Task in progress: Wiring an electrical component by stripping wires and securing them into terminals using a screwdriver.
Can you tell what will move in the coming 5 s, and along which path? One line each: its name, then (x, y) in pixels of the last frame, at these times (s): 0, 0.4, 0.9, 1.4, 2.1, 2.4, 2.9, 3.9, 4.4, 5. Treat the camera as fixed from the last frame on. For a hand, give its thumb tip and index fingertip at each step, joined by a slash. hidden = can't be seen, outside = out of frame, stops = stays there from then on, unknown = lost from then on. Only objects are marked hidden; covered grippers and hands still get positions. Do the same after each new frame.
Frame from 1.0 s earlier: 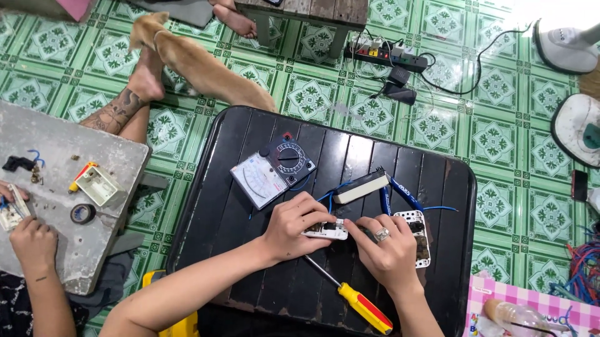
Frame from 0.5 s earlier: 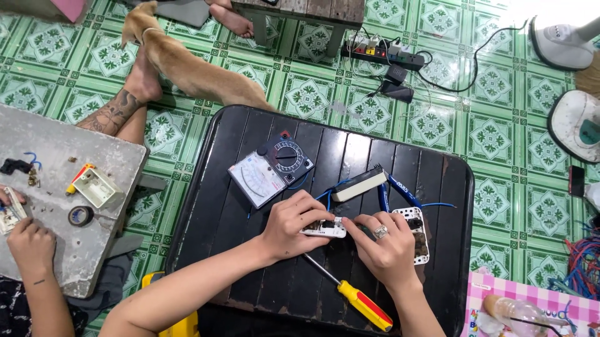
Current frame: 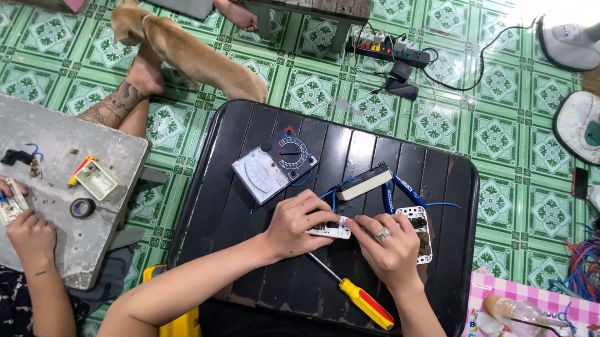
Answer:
right hand: (356, 224)/(349, 220) (355, 222)/(349, 219) (354, 224)/(350, 221) (356, 221)/(346, 219) (355, 219)/(350, 220) (355, 217)/(348, 215) (351, 217)/(349, 216) (355, 216)/(356, 216) (358, 214)/(349, 204) (368, 219)/(366, 222)

